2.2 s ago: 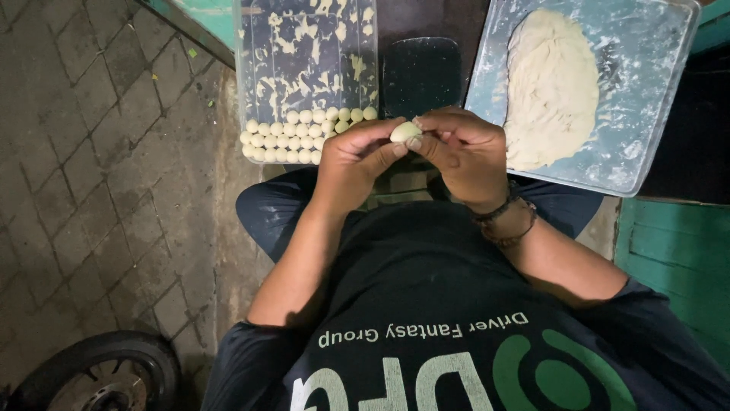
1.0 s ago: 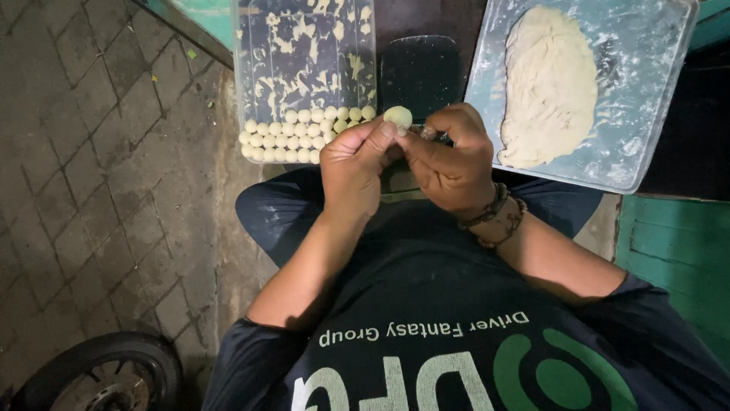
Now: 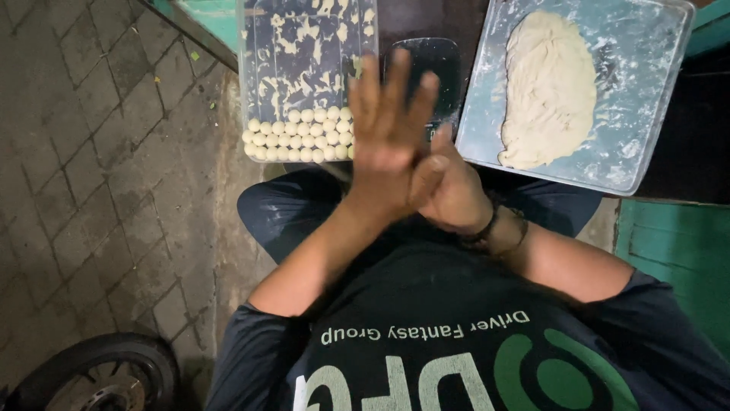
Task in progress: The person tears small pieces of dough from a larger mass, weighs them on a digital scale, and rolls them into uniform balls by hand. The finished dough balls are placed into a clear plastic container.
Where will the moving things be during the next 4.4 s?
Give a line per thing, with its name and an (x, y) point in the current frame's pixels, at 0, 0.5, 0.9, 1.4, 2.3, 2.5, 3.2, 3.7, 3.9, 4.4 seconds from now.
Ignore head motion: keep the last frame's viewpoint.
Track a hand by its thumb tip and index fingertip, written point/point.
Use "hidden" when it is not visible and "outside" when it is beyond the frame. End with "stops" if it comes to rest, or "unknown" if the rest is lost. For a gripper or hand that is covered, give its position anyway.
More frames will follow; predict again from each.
small dough ball: (437, 163) (432, 178) hidden hidden hidden hidden hidden (228, 178) (254, 142) (251, 125)
left hand: (443, 164)/(427, 81) (442, 178)/(411, 81) (477, 204)/(469, 127) (465, 186)/(451, 92) (457, 179)/(406, 89) (409, 168)/(372, 82) (324, 174)/(271, 104) (246, 156)/(208, 116) (235, 184)/(212, 168) (265, 193)/(250, 181)
right hand: (445, 132)/(396, 131) (482, 128)/(429, 158) (513, 90)/(419, 71) (577, 169)/(536, 105) (476, 204)/(484, 115) (446, 132)/(412, 144) (311, 88)/(247, 97) (269, 162)/(268, 153) (291, 140)/(292, 115) (286, 120)/(284, 117)

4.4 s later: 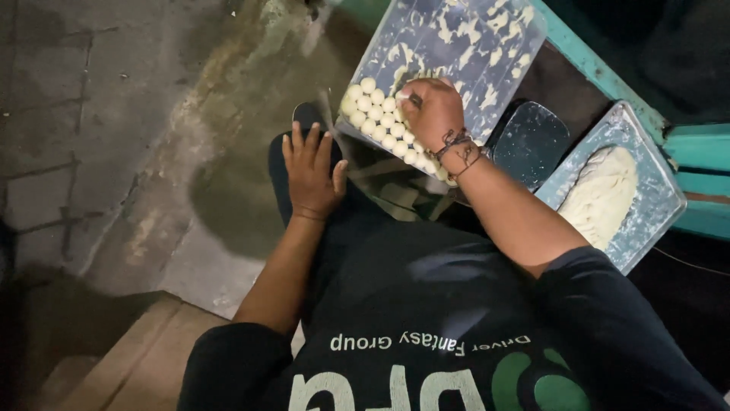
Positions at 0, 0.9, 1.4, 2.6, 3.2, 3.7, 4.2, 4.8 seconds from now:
small dough ball: (403, 97) (468, 116) (504, 126) stops
small torn dough piece: hidden hidden hidden hidden hidden (675, 230) (612, 191) (543, 148)
left hand: (344, 160)/(330, 136) (334, 179)/(320, 161) (358, 188)/(348, 172) (403, 201)/(406, 190) (397, 200)/(401, 189) (389, 191)/(391, 176) (382, 182)/(385, 171) (376, 181)/(377, 167)
right hand: (400, 99)/(401, 96) (502, 174)/(503, 171) (596, 223)/(597, 225) (602, 221)/(602, 214) (574, 219)/(575, 221) (671, 229)/(673, 226) outside/(726, 217) (546, 146)/(542, 148)

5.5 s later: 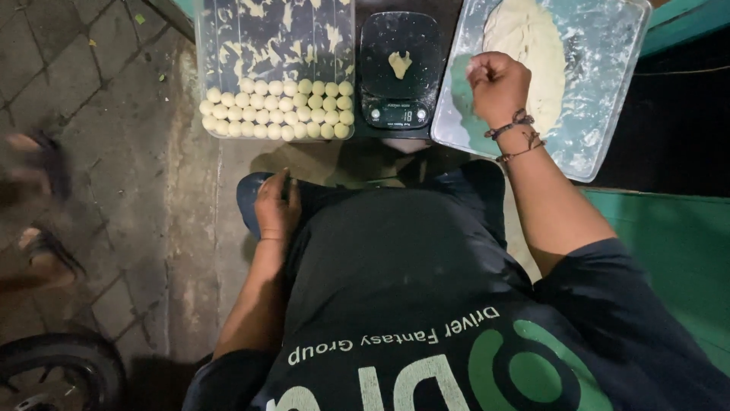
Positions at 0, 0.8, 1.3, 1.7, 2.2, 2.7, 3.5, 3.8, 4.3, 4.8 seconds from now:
right hand: (476, 67)/(470, 70) (421, 73)/(410, 53) (395, 77)/(393, 60) (402, 77)/(398, 62) (400, 70)/(396, 62) (407, 74)/(413, 89) (428, 92)/(400, 59) (413, 103)/(401, 54) (421, 98)/(411, 89) (533, 67)/(531, 76)

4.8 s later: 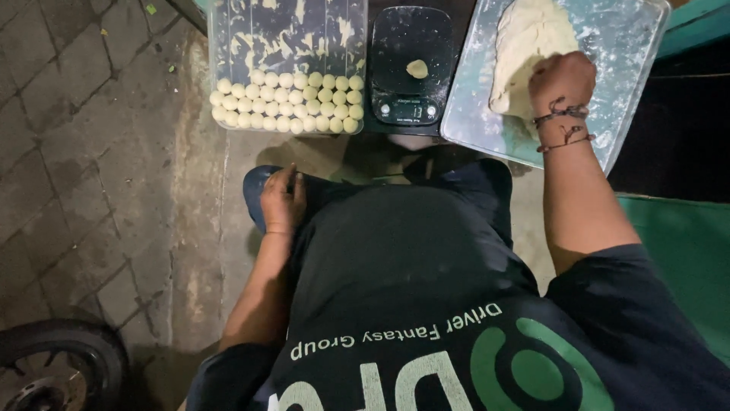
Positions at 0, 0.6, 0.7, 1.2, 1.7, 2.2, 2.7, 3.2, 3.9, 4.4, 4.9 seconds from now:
right hand: (546, 66)/(543, 76) (547, 82)/(539, 80) (540, 87)/(546, 91) (425, 83)/(427, 84) (428, 76)/(420, 81) (448, 103)/(417, 72) (463, 54)/(459, 53) (521, 78)/(540, 77) (449, 85)/(440, 83) (430, 84)/(431, 92) (459, 98)/(456, 82)

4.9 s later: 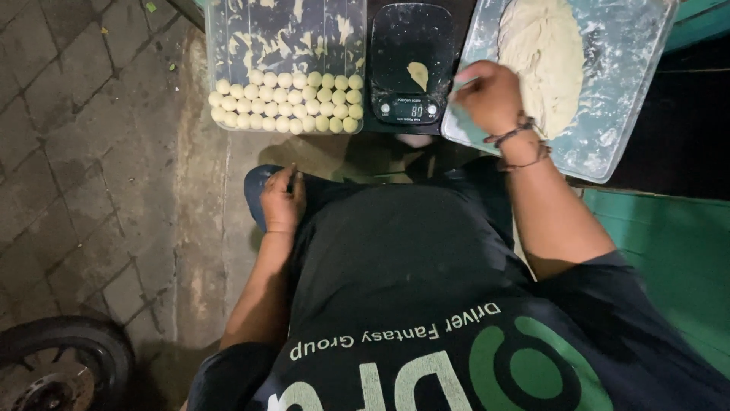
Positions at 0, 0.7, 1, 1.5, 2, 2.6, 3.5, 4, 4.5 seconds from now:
small torn dough piece: (417, 74) (417, 74) (417, 74) (417, 74) (390, 89) (336, 120) (411, 171) (412, 169) (413, 166)
left hand: (298, 176)/(295, 166) (298, 176)/(295, 165) (299, 175)/(297, 165) (298, 175)/(297, 166) (301, 166)/(300, 157) (315, 80)/(343, 65) (429, 197)/(428, 88) (396, 135)/(385, 78) (439, 183)/(411, 46)
right hand: (460, 96)/(457, 80) (551, 91)/(545, 89) (546, 93)/(541, 91) (439, 77)/(419, 53) (411, 70)/(410, 63) (358, 150)/(333, 137) (490, 112)/(418, 21) (473, 154)/(399, 84) (468, 129)/(384, 101)

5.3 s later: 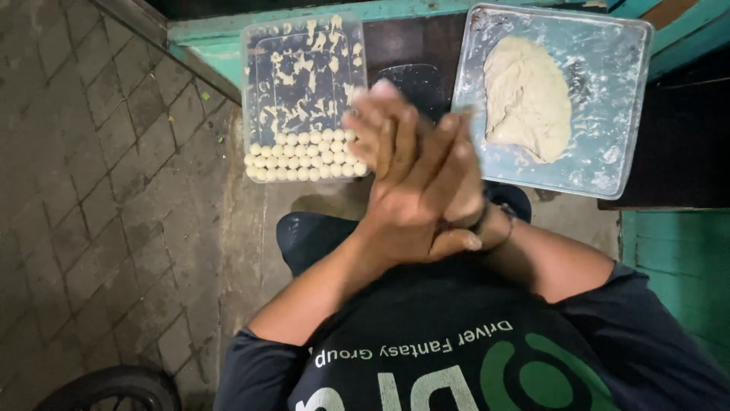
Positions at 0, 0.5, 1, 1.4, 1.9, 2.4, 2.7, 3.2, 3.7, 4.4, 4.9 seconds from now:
left hand: (453, 219)/(439, 122) (431, 202)/(385, 95) (468, 236)/(460, 138) (459, 216)/(447, 126) (467, 212)/(441, 121) (455, 210)/(434, 116) (461, 206)/(443, 120) (454, 210)/(429, 116) (449, 201)/(418, 114) (439, 189)/(409, 105) (457, 208)/(445, 122)
right hand: (488, 216)/(473, 126) (424, 152)/(367, 145) (481, 112)/(390, 87) (452, 162)/(403, 105) (472, 133)/(402, 104) (460, 132)/(379, 119) (459, 120)/(374, 104) (456, 133)/(387, 118) (440, 130)/(355, 124) (443, 139)/(380, 110) (462, 111)/(386, 89)

